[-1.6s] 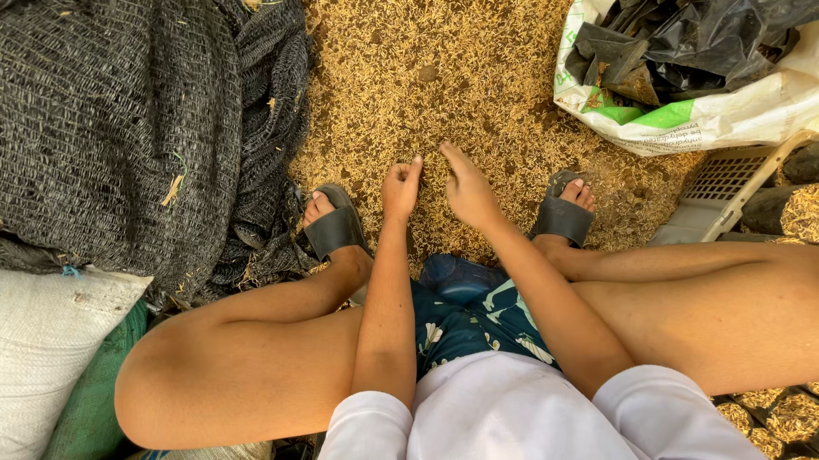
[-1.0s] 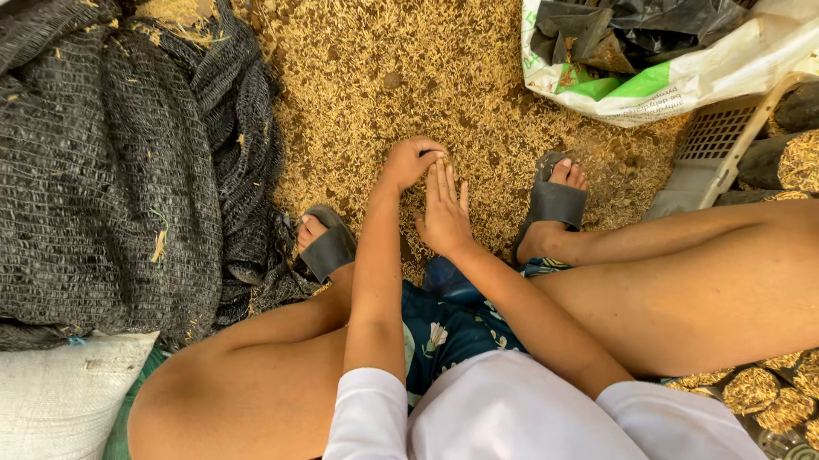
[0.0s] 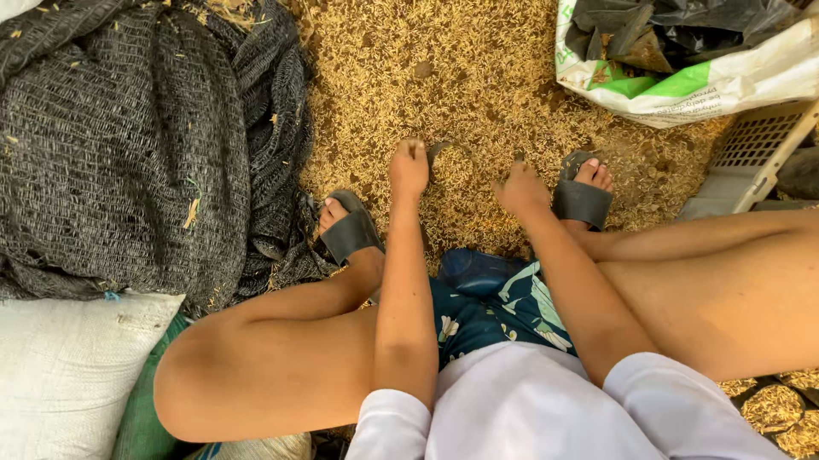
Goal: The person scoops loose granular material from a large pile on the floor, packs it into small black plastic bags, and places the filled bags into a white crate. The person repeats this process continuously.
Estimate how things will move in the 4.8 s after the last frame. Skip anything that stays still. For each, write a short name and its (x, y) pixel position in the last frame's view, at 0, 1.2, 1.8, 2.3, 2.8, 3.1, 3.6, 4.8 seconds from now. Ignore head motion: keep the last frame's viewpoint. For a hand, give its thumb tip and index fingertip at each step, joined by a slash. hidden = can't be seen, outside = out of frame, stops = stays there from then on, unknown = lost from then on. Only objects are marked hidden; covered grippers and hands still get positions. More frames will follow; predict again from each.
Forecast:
left hand: (423, 142)/(423, 146) (419, 157)/(423, 173) (427, 155)/(422, 170) (438, 150)/(436, 133) (445, 146)/(449, 136) (442, 149)/(449, 138) (448, 156)/(439, 145) (472, 216)/(435, 192)
right hand: (494, 177)/(509, 158) (448, 168)/(445, 162) (451, 185)/(435, 156) (497, 123)/(479, 136) (443, 202)/(458, 155) (452, 205)/(451, 147) (490, 213)/(505, 195) (456, 197)/(463, 188)

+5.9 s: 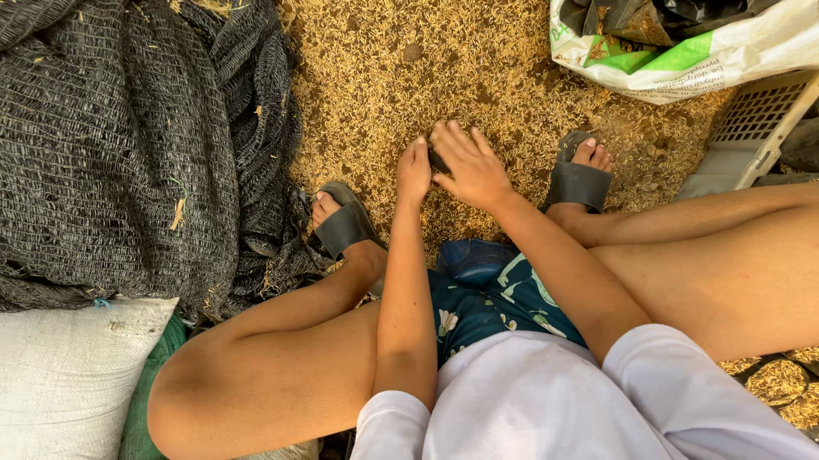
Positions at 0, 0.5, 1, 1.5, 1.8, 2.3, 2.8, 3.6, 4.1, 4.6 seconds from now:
small black plastic planting bag: (443, 153) (450, 157) (481, 98) outside outside outside outside stops
left hand: (420, 136)/(429, 137) (433, 140)/(433, 130) (405, 85)/(407, 68) (334, 134)/(353, 128) (358, 147)/(372, 150) (379, 152)/(390, 155) (369, 151)/(382, 152) (363, 153)/(378, 149) (385, 147)/(394, 139) (401, 161)/(404, 152)
right hand: (430, 177)/(433, 131) (460, 135)/(474, 106) (462, 92)/(470, 59) outside outside outside (736, 160)/(794, 113) (741, 183)/(759, 194) outside outside

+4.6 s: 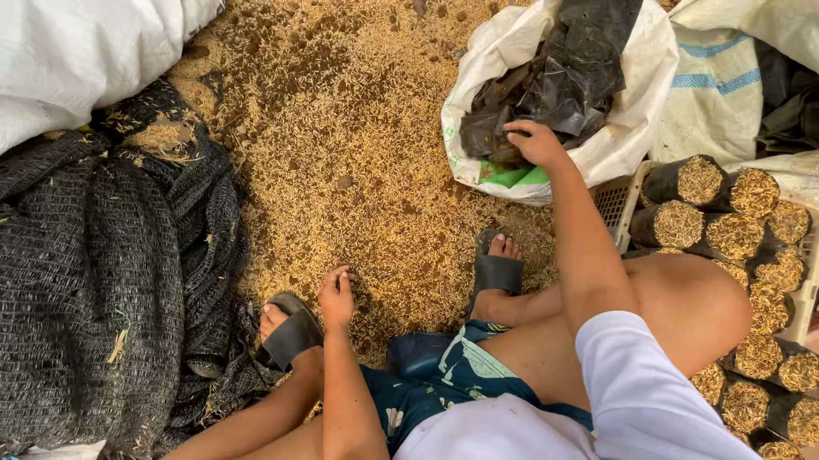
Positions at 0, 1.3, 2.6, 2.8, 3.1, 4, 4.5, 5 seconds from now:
small black plastic planting bag: (508, 147) (389, 198) (396, 245) (377, 246) (373, 268) (278, 255) (353, 261) (376, 265)
left hand: (344, 269)/(347, 261) (368, 219)/(363, 209) (383, 269)/(391, 239) (366, 273)/(372, 249) (363, 285)/(369, 265) (289, 272)/(254, 253) (351, 287)/(330, 248) (382, 277)/(363, 244)
right hand: (497, 132)/(498, 120) (421, 182)/(421, 183) (389, 265)/(385, 261) (365, 268)/(364, 267) (357, 267)/(356, 267) (327, 253)/(317, 221) (397, 274)/(384, 251) (375, 233)/(374, 226)

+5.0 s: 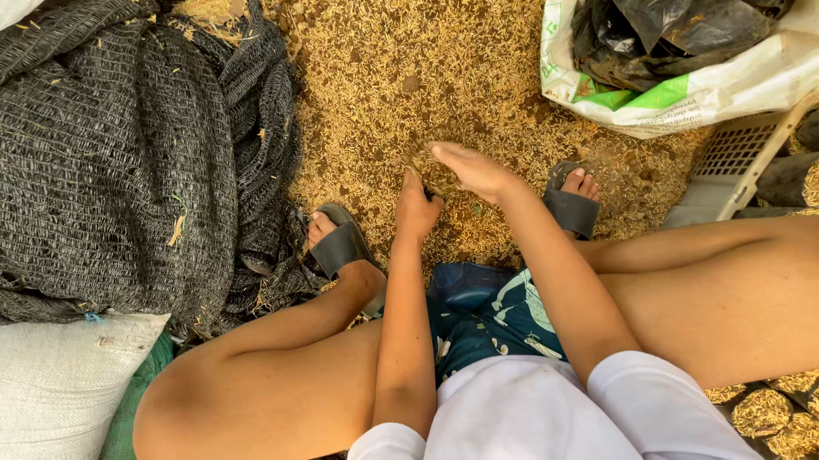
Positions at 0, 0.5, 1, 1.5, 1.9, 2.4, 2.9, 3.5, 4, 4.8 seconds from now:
small black plastic planting bag: (431, 185) (414, 182) (413, 175) (413, 173) (412, 175) (402, 168) (399, 160) (385, 171) (326, 168) (410, 155)
left hand: (435, 199)/(420, 160) (421, 197)/(394, 158) (420, 194)/(390, 158) (420, 192)/(390, 156) (407, 189)/(390, 157) (391, 179)/(382, 148) (390, 174)/(379, 141) (376, 190)/(363, 156) (325, 189)/(299, 158) (401, 180)/(387, 134)
right hand: (437, 148)/(435, 141) (465, 204)/(468, 199) (445, 192)/(439, 185) (632, 72)/(590, 24) (410, 100)/(401, 72) outside (438, 175)/(424, 122) (485, 130)/(518, 126) (402, 221)/(380, 203) (448, 201)/(421, 174)

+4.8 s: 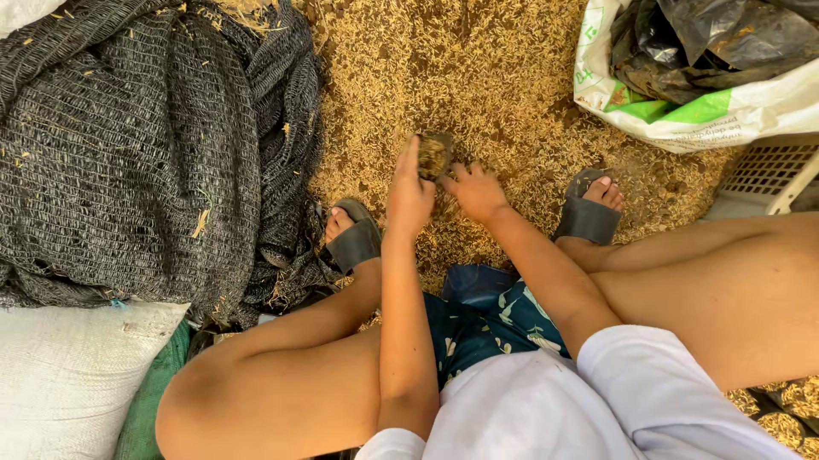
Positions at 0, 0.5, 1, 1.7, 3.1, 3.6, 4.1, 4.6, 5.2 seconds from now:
small black plastic planting bag: (434, 156) (472, 165) (460, 168) (466, 165) (458, 169) stops
left hand: (423, 180)/(411, 134) (462, 185)/(455, 143) (454, 187)/(440, 150) (453, 146)/(447, 152) (444, 162)/(443, 174) (437, 173)/(412, 172) (438, 180)/(440, 177) (436, 167)/(429, 177) (434, 165)/(431, 179)
right hand: (466, 202)/(441, 173) (483, 155)/(491, 137) (478, 165)/(499, 132) (501, 160)/(508, 144) (449, 219)/(455, 162) (515, 187)/(526, 191) (470, 185)/(476, 193) (450, 188)/(450, 179) (459, 172)/(463, 171)

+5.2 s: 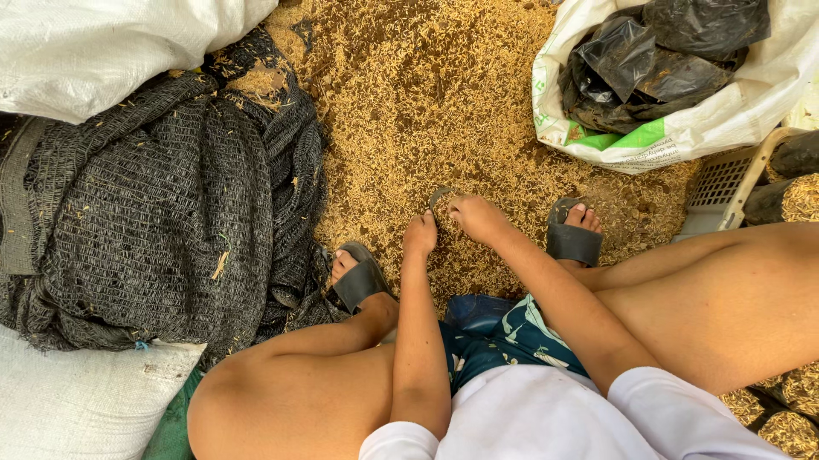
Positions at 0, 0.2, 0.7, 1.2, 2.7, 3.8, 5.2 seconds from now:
left hand: (427, 207)/(427, 221) (427, 203)/(427, 220) (437, 207)/(428, 225) (437, 203)/(433, 208) (442, 217)/(435, 231) (460, 209)/(464, 230) (448, 201)/(430, 193)
right hand: (450, 211)/(454, 211) (471, 181)/(463, 182) (446, 224)/(455, 212) (457, 251)/(443, 199) (452, 219)/(447, 216) (456, 222)/(456, 217) (468, 238)/(472, 222)

